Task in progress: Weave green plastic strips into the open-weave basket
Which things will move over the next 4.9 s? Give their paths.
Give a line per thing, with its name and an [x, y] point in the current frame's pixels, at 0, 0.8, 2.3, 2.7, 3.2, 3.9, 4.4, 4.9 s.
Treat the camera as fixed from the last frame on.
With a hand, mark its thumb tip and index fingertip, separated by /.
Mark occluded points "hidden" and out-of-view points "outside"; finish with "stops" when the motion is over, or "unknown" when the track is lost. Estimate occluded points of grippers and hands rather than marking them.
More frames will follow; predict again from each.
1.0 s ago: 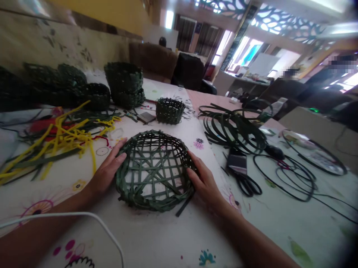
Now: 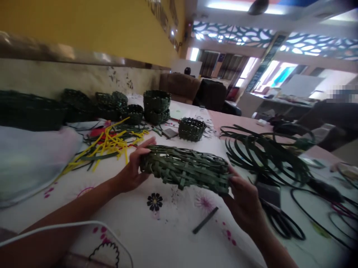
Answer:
large green open-weave basket: [185, 168] [180, 205] [180, 195] [179, 197] [179, 202] stops
green plastic strip: hidden hidden hidden hidden hidden hidden [80, 111] [184, 185]
bunch of yellow plastic strips: [105, 143] [105, 143] [118, 153] [118, 154] [118, 154] [111, 148] [115, 153] [115, 153]
left hand: [154, 171]/[151, 148] [100, 137]/[103, 138] [105, 143]/[101, 147] [101, 130]/[102, 126] [108, 135]/[110, 135] [103, 128]/[104, 128] [69, 108]/[64, 110] [173, 181]/[172, 176]
right hand: [224, 195]/[228, 179] [211, 192]/[203, 189] [212, 191]/[206, 173] [212, 192]/[205, 175] [222, 190]/[219, 170] [221, 187]/[215, 172] [220, 187]/[215, 172] [224, 218]/[223, 185]

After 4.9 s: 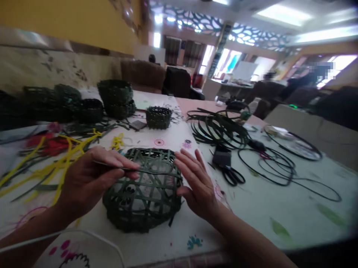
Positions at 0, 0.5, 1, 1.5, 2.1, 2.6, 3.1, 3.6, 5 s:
large green open-weave basket: [144, 190] [144, 190] [144, 190] [131, 182] [125, 181] stops
green plastic strip: [134, 170] [161, 170] [180, 159] [180, 166] [178, 171] [179, 169] [179, 166] [176, 161] [171, 162]
left hand: [122, 168]/[118, 164] [147, 171]/[146, 169] [152, 174]/[154, 162] [128, 197]/[131, 199] [139, 176]/[144, 172] [148, 188]/[149, 166] [146, 185]/[150, 166] [145, 186]/[151, 166] [146, 181]/[151, 166]
right hand: [178, 187]/[175, 160] [180, 172]/[177, 178] [193, 165]/[188, 167] [185, 170]/[182, 171] [186, 175]/[183, 177] [186, 171]/[181, 171] [185, 168]/[178, 168] [184, 160]/[179, 163] [173, 162]/[174, 163]

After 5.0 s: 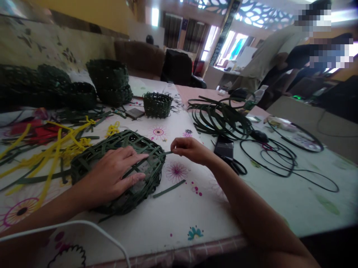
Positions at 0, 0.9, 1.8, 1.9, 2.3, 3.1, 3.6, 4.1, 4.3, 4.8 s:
green plastic strip: [171, 152] [173, 154] [172, 155] [171, 156] [167, 158] [167, 161] [166, 161] [166, 161] stops
left hand: [144, 173]/[149, 157] [155, 157]/[150, 161] [158, 157]/[150, 159] [158, 156]/[149, 158] [134, 148]/[133, 150] [137, 155]/[144, 150] [136, 155]/[141, 150] [131, 157]/[129, 160] [130, 155]/[129, 159] [124, 152]/[127, 154]
right hand: [173, 152]/[174, 153] [172, 155]/[175, 155] [167, 158]/[167, 157] [166, 158]/[166, 157] [165, 159]/[162, 156] [166, 160]/[169, 164] [165, 160]/[168, 165] [164, 159]/[167, 163] [163, 159]/[165, 163] [166, 158]/[167, 161]

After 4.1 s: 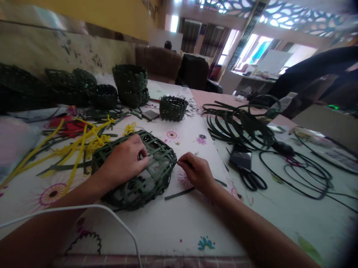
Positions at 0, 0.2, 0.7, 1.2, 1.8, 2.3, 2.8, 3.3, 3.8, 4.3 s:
green plastic strip: [180, 164] [180, 163] [180, 161] [179, 159] [179, 160] [173, 157] [173, 160] stops
left hand: [148, 157]/[145, 159] [147, 154]/[145, 159] [142, 151]/[143, 153] [140, 158]/[145, 157] [139, 163]/[147, 153] [142, 162]/[147, 153] [140, 160]/[143, 160] [138, 158]/[142, 162] [140, 159]/[141, 162] [143, 157]/[140, 161]
right hand: [178, 162]/[180, 167] [177, 162]/[179, 166] [180, 161]/[181, 165] [178, 159]/[180, 164] [178, 160]/[179, 164] [170, 157]/[167, 157] [154, 157]/[150, 159] [155, 156]/[147, 159] stops

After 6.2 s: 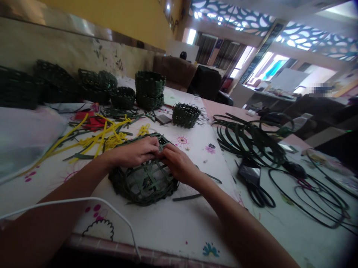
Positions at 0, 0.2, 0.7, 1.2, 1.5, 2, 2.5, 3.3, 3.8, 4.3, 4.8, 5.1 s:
left hand: [156, 157]/[156, 161] [152, 159]/[155, 161] [154, 157]/[156, 161] [150, 158]/[155, 161] [149, 163]/[156, 160] [150, 164]/[156, 161] [149, 164]/[155, 159] [151, 162]/[150, 162] stops

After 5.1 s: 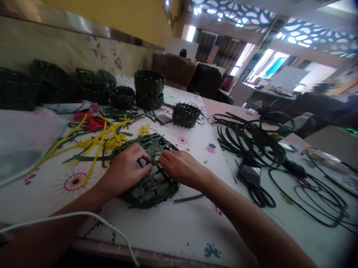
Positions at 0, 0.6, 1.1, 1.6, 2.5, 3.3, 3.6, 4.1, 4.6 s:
green plastic strip: [181, 164] [175, 161] [170, 161] [170, 161] [174, 163] [183, 166] [182, 166] [184, 167] [185, 166]
right hand: [163, 163]/[163, 166] [157, 164]/[157, 164] [155, 163]/[154, 163] [155, 166]/[156, 164] [160, 162]/[157, 165] [168, 165]/[166, 162] [166, 163]/[164, 167] [165, 161]/[166, 165] [164, 160]/[167, 165]

